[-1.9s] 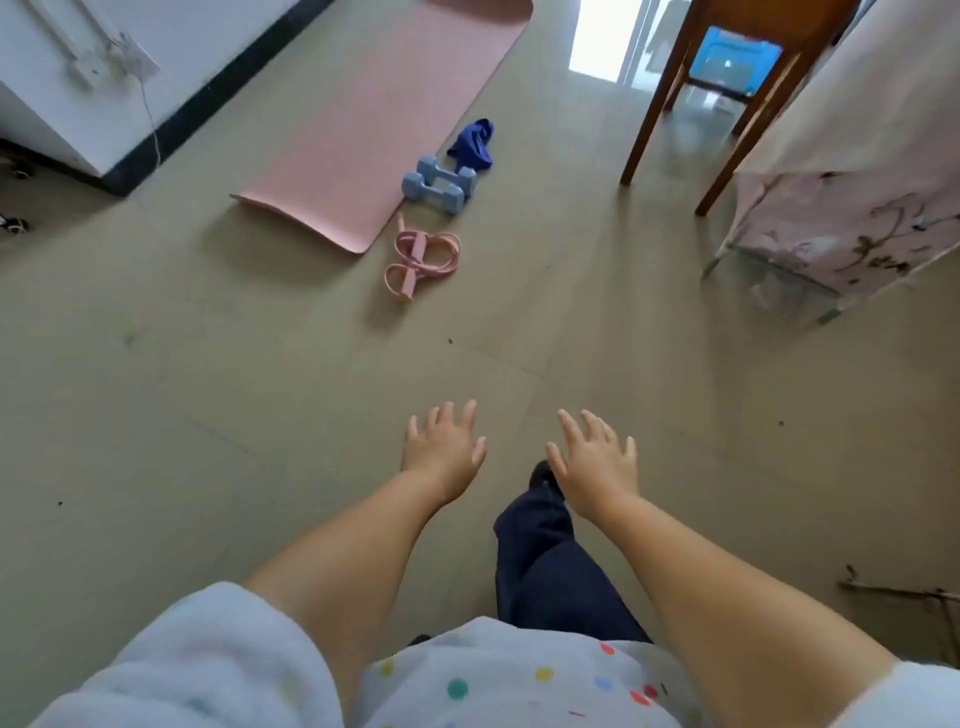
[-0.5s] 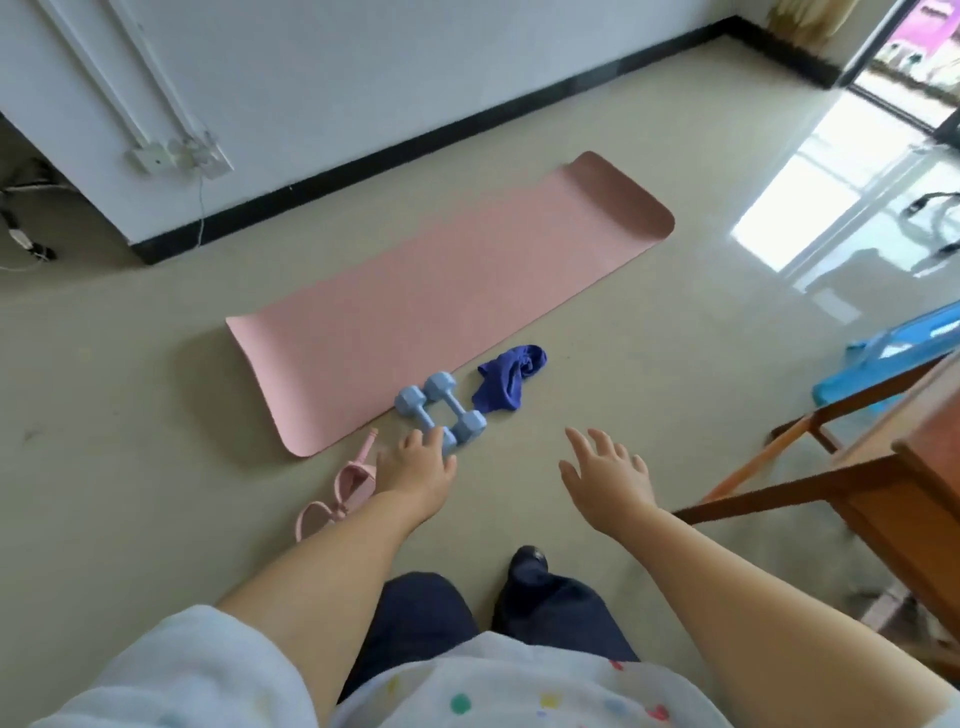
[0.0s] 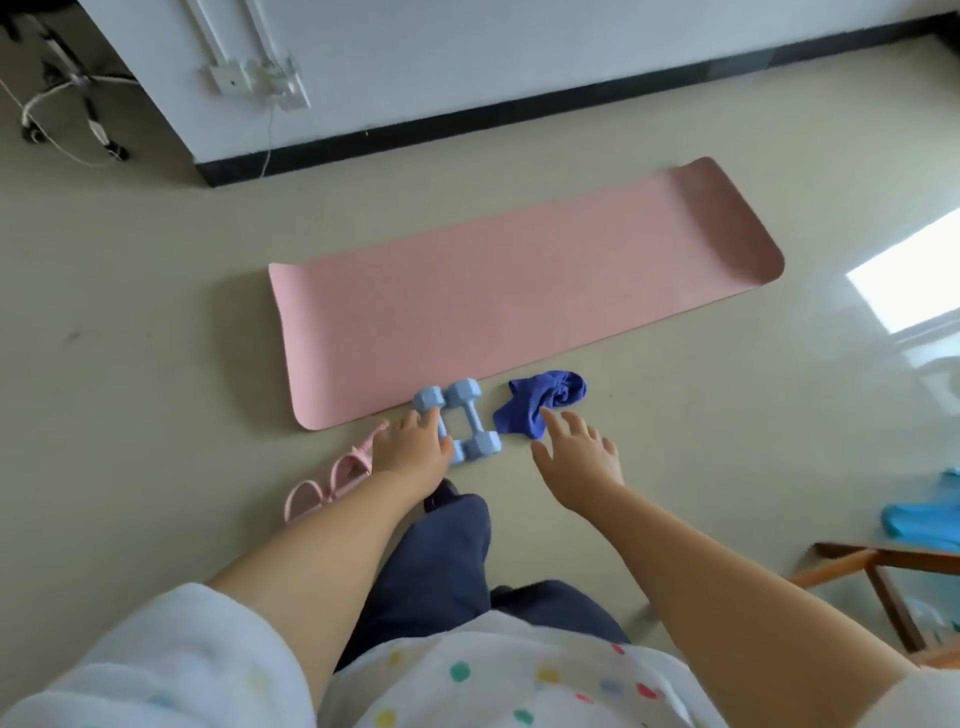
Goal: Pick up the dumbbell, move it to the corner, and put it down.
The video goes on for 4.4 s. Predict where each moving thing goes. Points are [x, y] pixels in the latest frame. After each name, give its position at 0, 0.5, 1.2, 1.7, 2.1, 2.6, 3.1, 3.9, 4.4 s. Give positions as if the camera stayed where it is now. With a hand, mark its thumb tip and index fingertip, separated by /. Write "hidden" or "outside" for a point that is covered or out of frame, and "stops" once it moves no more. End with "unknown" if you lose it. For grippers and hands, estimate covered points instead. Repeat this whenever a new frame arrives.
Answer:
light blue dumbbell: [439, 425] [439, 425] [439, 428] [442, 424] [458, 400] [539, 367] [810, 309] outside outside
light blue dumbbell: [474, 417] [474, 417] [474, 417] [525, 407] [567, 405] [694, 429] outside outside outside
left hand: [446, 434]/[433, 409] [459, 409]/[447, 402] [445, 423]/[445, 426] [449, 420]/[448, 422] [472, 399]/[469, 402] [556, 370]/[554, 368] [825, 315]/[823, 314] outside outside
right hand: [535, 439]/[545, 403] [512, 393]/[512, 380] [465, 417]/[468, 417] [508, 404]/[513, 406] [546, 400]/[553, 403] [673, 412]/[683, 418] [937, 365]/[955, 366] outside outside

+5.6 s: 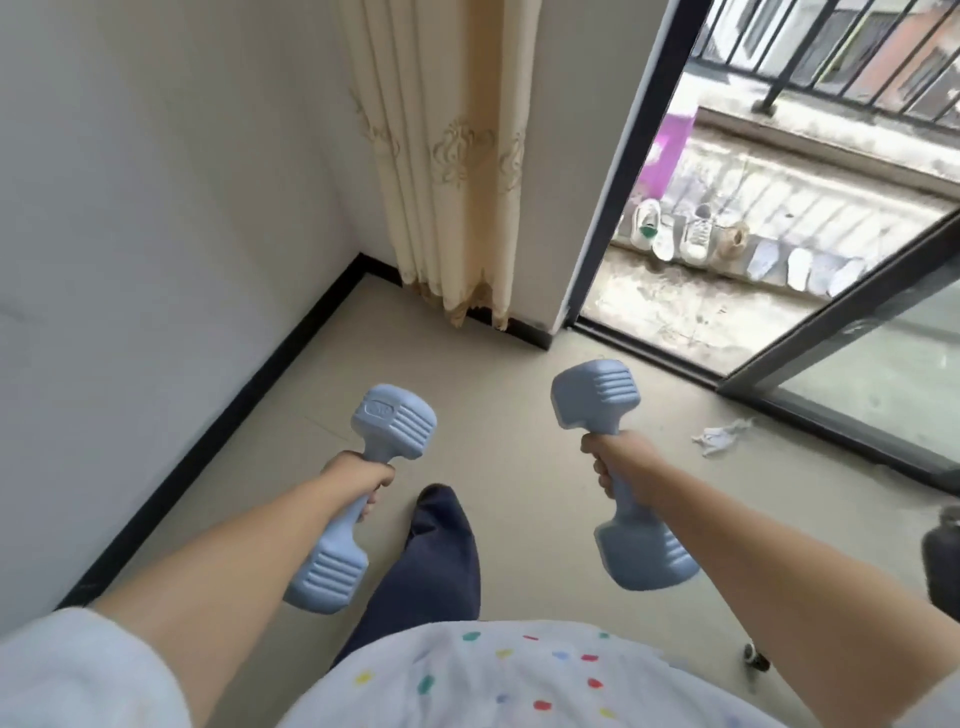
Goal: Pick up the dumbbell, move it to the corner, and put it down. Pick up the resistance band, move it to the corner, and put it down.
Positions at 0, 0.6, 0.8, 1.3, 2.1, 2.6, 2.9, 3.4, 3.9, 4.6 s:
light blue dumbbell: [362, 495] [437, 310] [467, 330] [488, 368] [497, 360] [502, 341] [502, 341] [502, 341] [502, 341] hidden
light blue dumbbell: [619, 476] [574, 315] [560, 336] [528, 374] [525, 365] [525, 362] [525, 362] [525, 362] [525, 362] hidden
left hand: [386, 481]/[381, 483] [455, 306]/[453, 306] [478, 325]/[476, 328] [497, 366]/[496, 366] [510, 355]/[502, 359] [506, 322]/[502, 323] [518, 258]/[518, 252] [474, 225]/[472, 208] [475, 228]/[446, 215] outside
right hand: [589, 452]/[601, 451] [556, 308]/[564, 304] [545, 329]/[549, 326] [522, 368]/[523, 368] [521, 357]/[521, 359] [528, 331]/[535, 332] [537, 262]/[546, 255] [522, 217]/[529, 208] [527, 223]/[511, 213] [580, 610]/[526, 623]

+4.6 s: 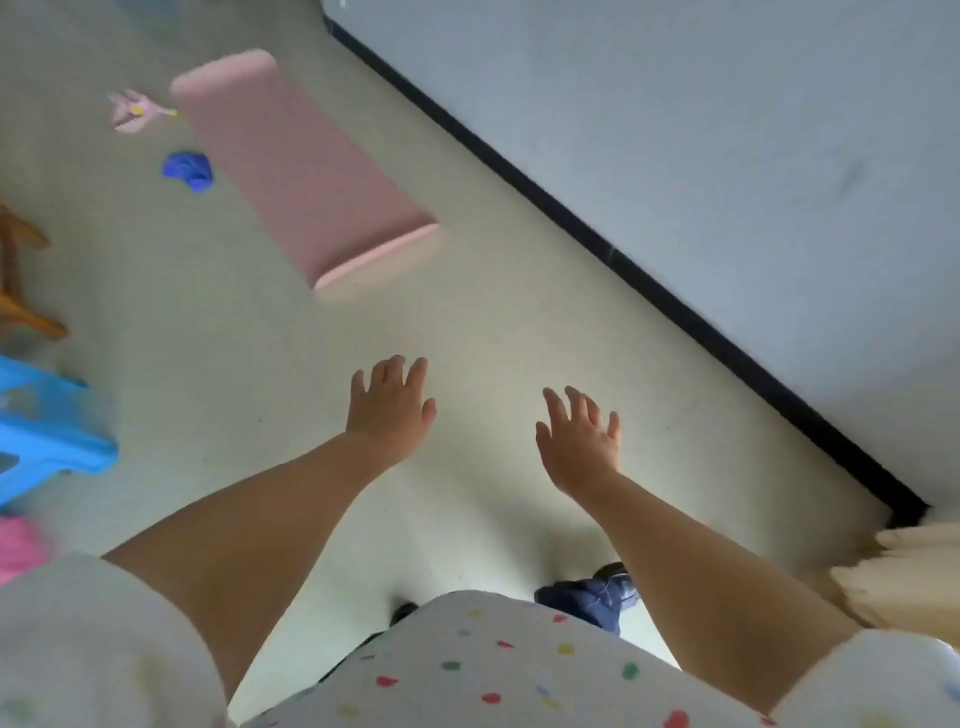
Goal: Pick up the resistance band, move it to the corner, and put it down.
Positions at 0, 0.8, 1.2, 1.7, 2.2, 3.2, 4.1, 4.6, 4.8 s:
left hand: [429, 397]/[418, 357] [143, 332]/[125, 312] [95, 246]/[78, 236] [20, 120]/[10, 114] outside outside [36, 9]/[43, 18] [128, 117]/[126, 116] [129, 116]/[127, 119]
right hand: [543, 420]/[549, 385] [244, 315]/[244, 294] [183, 208]/[182, 196] [113, 100]/[121, 96] [80, 33]/[85, 33] outside [82, 9]/[94, 16] [168, 115]/[175, 113] [169, 116]/[175, 117]

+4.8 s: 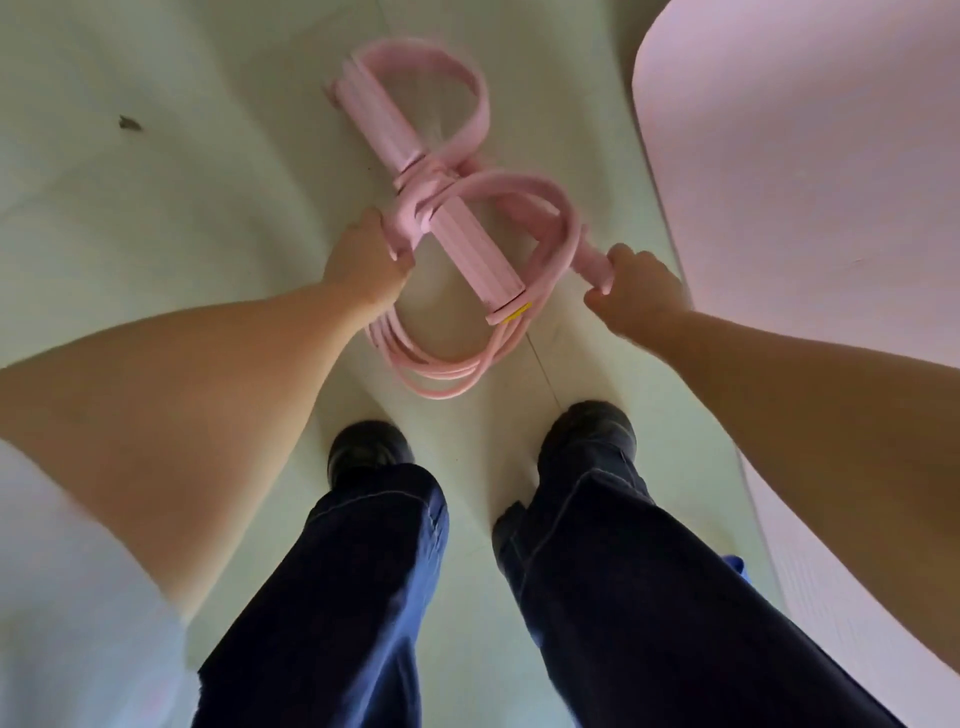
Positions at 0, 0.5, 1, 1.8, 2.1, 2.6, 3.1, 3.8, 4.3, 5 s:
pink pedal resistance band: [458, 228] [894, 469] hidden hidden hidden outside outside outside outside outside

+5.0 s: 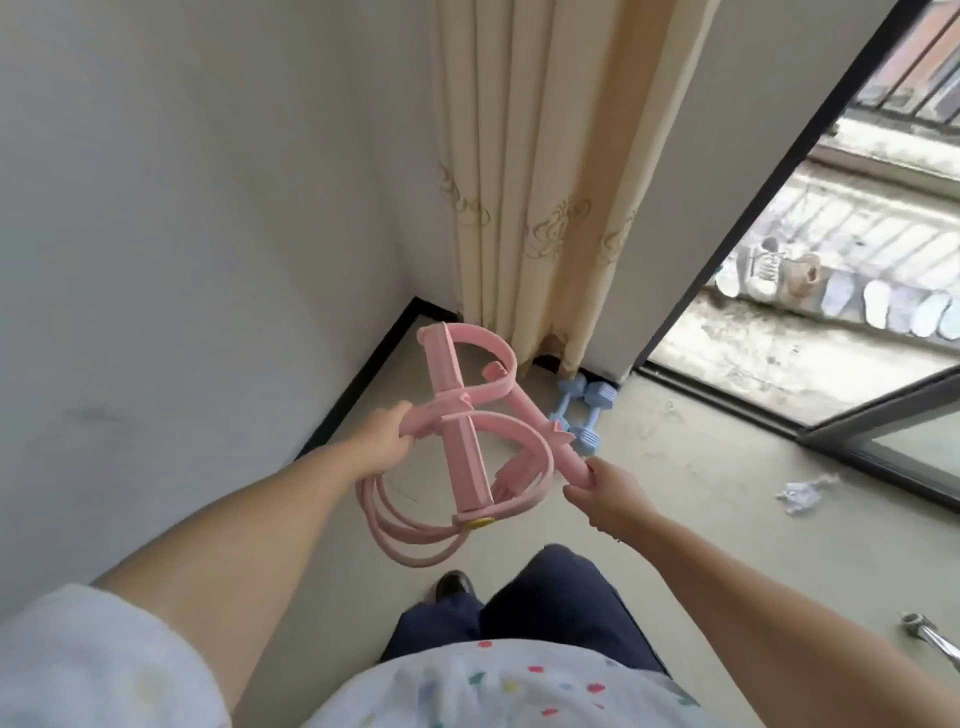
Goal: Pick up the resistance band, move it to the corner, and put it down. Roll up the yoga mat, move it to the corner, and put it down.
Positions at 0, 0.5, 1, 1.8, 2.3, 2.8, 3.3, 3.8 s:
pink pedal resistance band: [465, 441] [482, 380] [489, 408] [501, 396] [505, 398] [505, 398] [505, 398] hidden
left hand: [413, 434]/[411, 420] [445, 341]/[437, 338] [465, 377]/[463, 374] [481, 382]/[491, 365] [479, 307]/[483, 290] [447, 262]/[435, 235] [392, 444]/[343, 441] outside
right hand: [573, 491]/[575, 488] [560, 372]/[565, 377] [525, 405]/[527, 411] [521, 412]/[527, 412] [514, 307]/[524, 304] [485, 255]/[486, 239] [415, 369]/[383, 357] outside

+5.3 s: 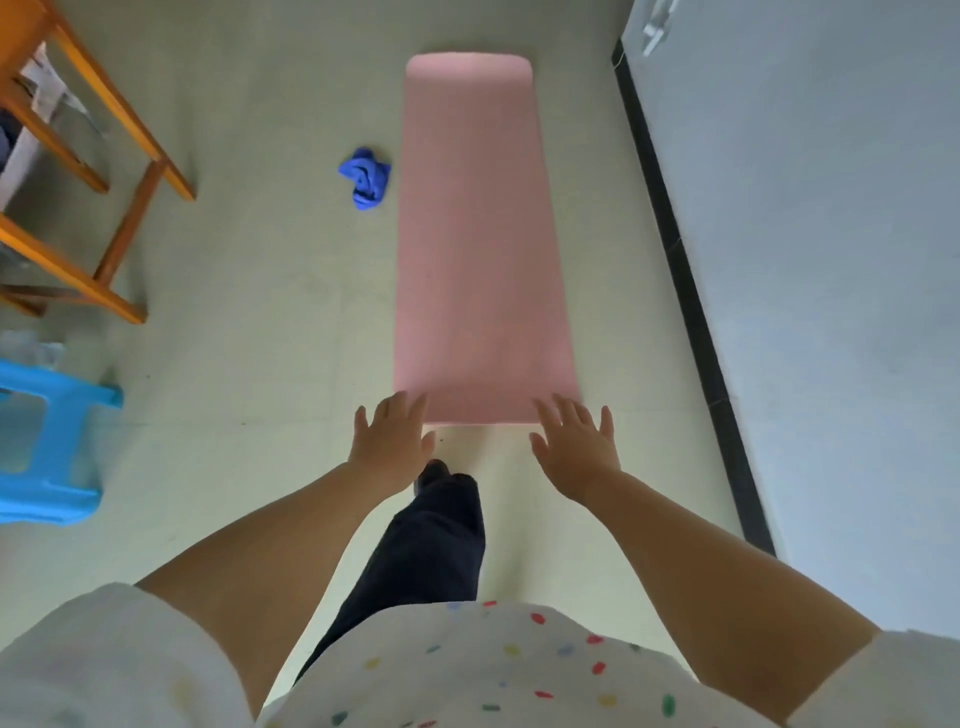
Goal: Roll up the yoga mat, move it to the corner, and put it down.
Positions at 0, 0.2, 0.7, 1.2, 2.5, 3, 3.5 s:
pink yoga mat: [480, 233] [480, 233] [480, 233] [481, 325] [473, 335] stops
left hand: [429, 426]/[423, 386] [447, 350]/[448, 319] [478, 418]/[480, 403] [471, 394]/[478, 388] [457, 410]/[459, 399] [453, 401]/[450, 394] [463, 403]/[472, 374]
right hand: [536, 429]/[537, 393] [548, 358]/[550, 332] [505, 410]/[501, 392] [501, 392]/[505, 396] [495, 402]/[477, 397] [493, 398]/[499, 404] [495, 390]/[498, 375]

